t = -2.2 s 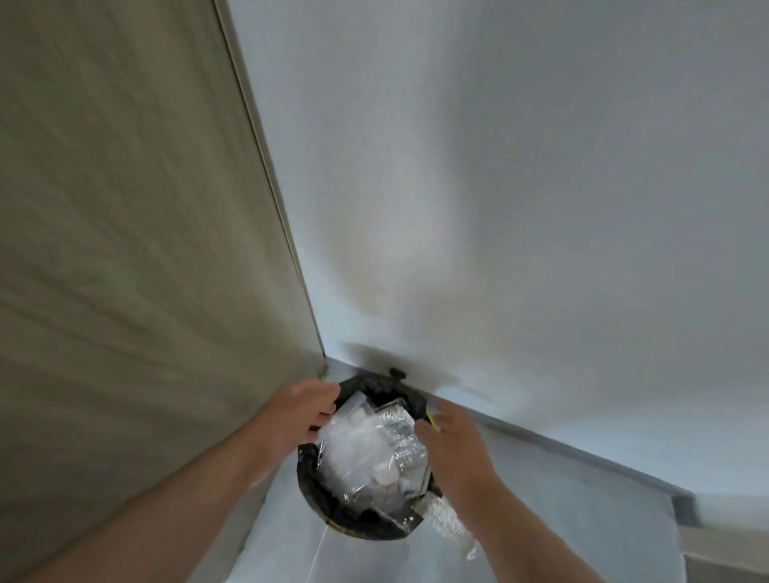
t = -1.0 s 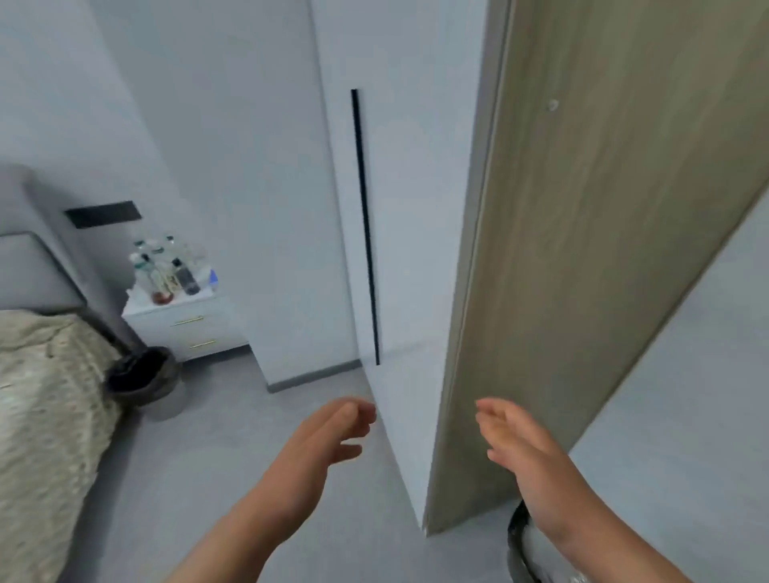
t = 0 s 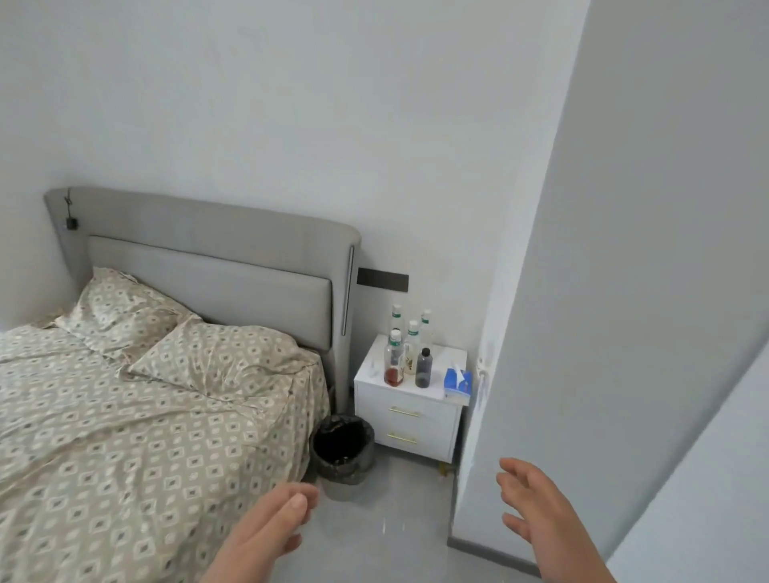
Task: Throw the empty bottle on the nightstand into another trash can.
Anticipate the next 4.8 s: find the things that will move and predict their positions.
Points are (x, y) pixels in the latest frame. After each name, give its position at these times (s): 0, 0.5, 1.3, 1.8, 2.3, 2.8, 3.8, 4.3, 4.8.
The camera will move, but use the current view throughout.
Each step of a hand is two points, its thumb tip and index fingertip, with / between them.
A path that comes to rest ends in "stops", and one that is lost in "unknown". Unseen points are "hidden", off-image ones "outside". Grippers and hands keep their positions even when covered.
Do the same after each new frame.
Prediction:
white-capped bottle with reddish tea: (394, 361) (394, 361) (394, 361) (394, 361) (393, 352) (332, 387) (328, 444) stops
small dark bottle with black cap: (423, 369) (423, 369) (423, 369) (423, 369) (421, 366) (373, 395) (350, 434) (343, 445) hidden
left hand: (316, 492)/(325, 492) (313, 306)/(319, 315) (369, 306)/(373, 310) (384, 337)/(383, 324) (398, 335)/(398, 323) (336, 365)/(333, 356) (327, 427)/(322, 422) (324, 435)/(316, 423) (347, 389)/(341, 384)
right hand: (500, 474)/(493, 461) (425, 304)/(422, 302) (418, 323)/(421, 323) (417, 352)/(424, 345) (420, 352)/(424, 350) (373, 389)/(371, 372) (345, 425)/(349, 423) (342, 437)/(343, 435) (353, 395)/(351, 390)

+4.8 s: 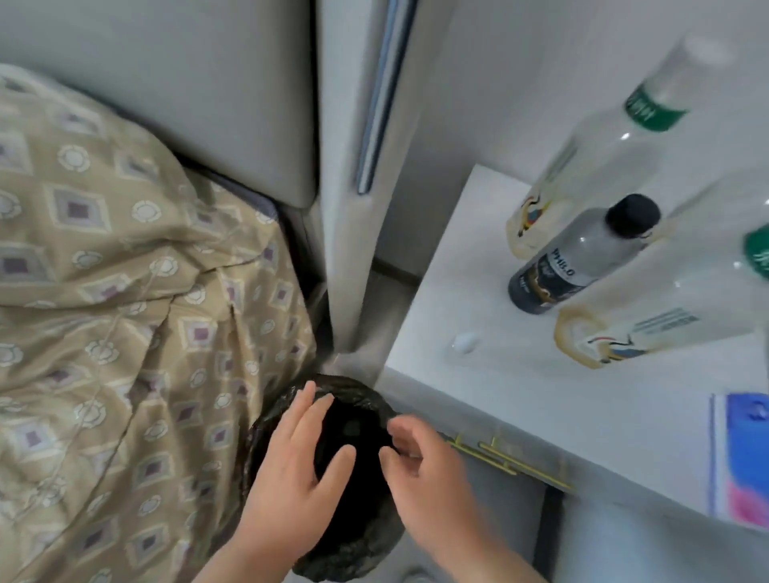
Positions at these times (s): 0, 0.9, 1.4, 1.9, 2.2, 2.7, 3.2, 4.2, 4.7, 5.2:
small dark bottle with black cap: (579, 256) (579, 256) (579, 256) (579, 256) (579, 256) (579, 256) (579, 256) (579, 256) (538, 284) (271, 459)
small clear spray bottle: (464, 345) (462, 367) (300, 492) (296, 505) (290, 501) (281, 494) stops
empty clear bottle with green neck band: (667, 301) (667, 301) (705, 306) (406, 481) (371, 464) (357, 458) (333, 462) hidden hidden (340, 450)
empty clear bottle with green neck band: (721, 210) (721, 210) (721, 210) (721, 210) (721, 210) (721, 210) (721, 210) (721, 210) (719, 223) (693, 399)
left hand: (357, 446)/(337, 386) (484, 371)/(478, 354) (344, 479)/(312, 474) (293, 492)/(298, 504) (312, 488)/(309, 491) (297, 498)/(273, 468) (302, 538)/(243, 465) (709, 248)/(655, 143) (662, 248)/(674, 232) (282, 454)/(243, 389)
right hand: (379, 445)/(374, 422) outside outside (408, 499)/(416, 445) (363, 464)/(373, 433) (347, 453)/(360, 427) (330, 449)/(344, 439) outside outside outside

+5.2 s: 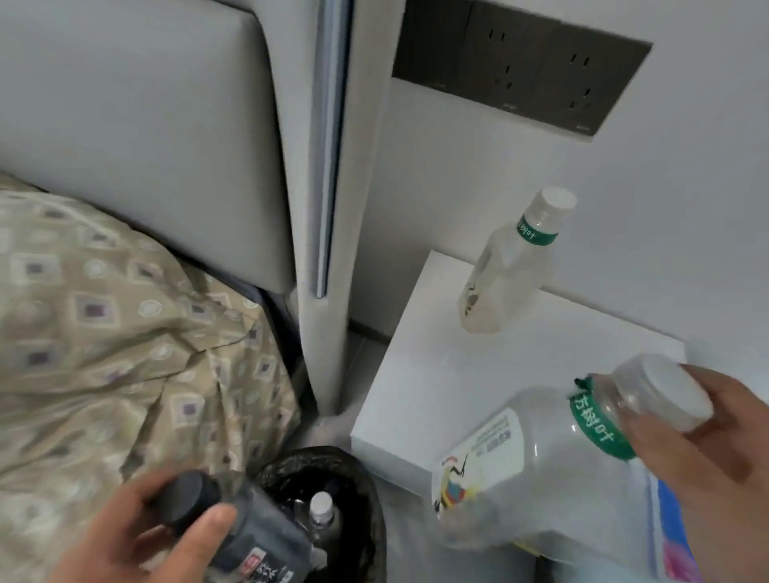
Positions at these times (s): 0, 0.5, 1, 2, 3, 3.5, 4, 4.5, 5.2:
small dark bottle with black cap: (240, 529) (276, 561) (273, 566) hidden hidden hidden hidden hidden hidden
empty clear bottle with green neck band: (559, 463) (305, 539) (302, 543) hidden (286, 521) stops
empty clear bottle with green neck band: (511, 264) (511, 264) (511, 264) (511, 264) (508, 272) (433, 360) (281, 571) (333, 554) (334, 520)
left hand: (240, 520)/(213, 466) (262, 511)/(250, 503) (264, 552)/(252, 543) (428, 364)/(408, 326) (455, 428)/(413, 347) unknown
right hand: (599, 405)/(628, 372) (304, 512)/(321, 485) (300, 499)/(312, 488) (526, 347)/(523, 343) (546, 229)/(567, 207) (443, 330)/(449, 303) (263, 543)/(270, 522) (304, 488)/(303, 463) (340, 494)/(357, 481)

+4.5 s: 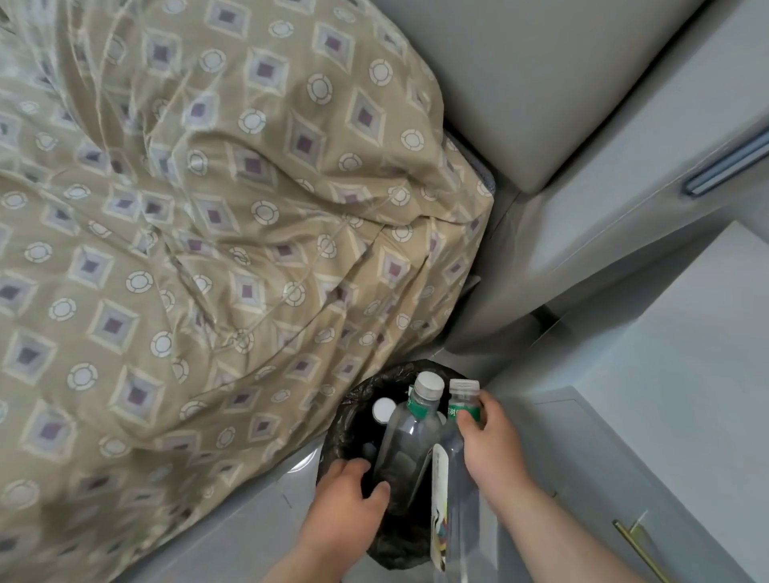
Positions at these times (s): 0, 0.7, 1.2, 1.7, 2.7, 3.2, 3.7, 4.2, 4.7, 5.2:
empty clear bottle with green neck band: (460, 487) outside stops
left hand: (382, 475)/(366, 453) (345, 461)/(351, 440) (326, 462)/(328, 473) unknown
right hand: (459, 409)/(462, 384) (482, 435)/(492, 431) (494, 426)/(476, 446) unknown

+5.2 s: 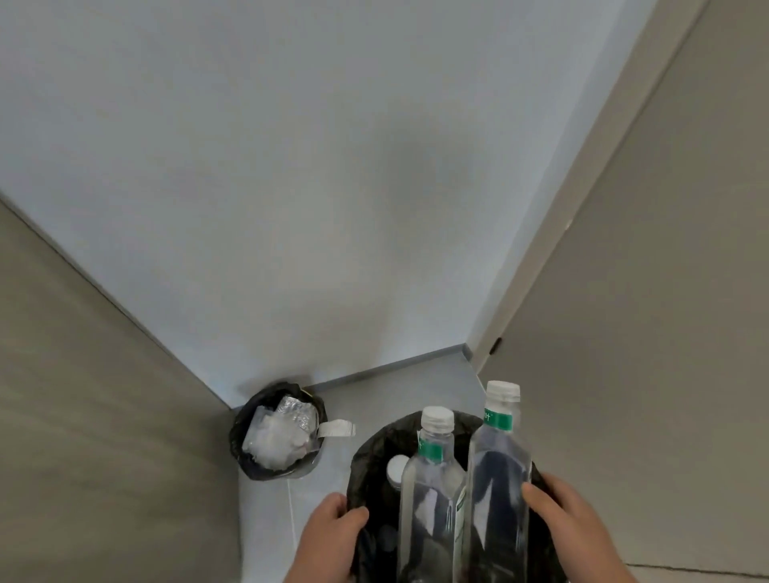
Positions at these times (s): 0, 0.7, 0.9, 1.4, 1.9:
left hand: (363, 512)/(352, 525) (369, 398)/(365, 401) (367, 401)/(364, 404) (351, 402)/(349, 404) (349, 402)/(345, 406)
right hand: (516, 487)/(516, 483) (431, 382)/(436, 378) (422, 375)/(427, 374) (399, 377)/(408, 377) (394, 379)/(405, 378)

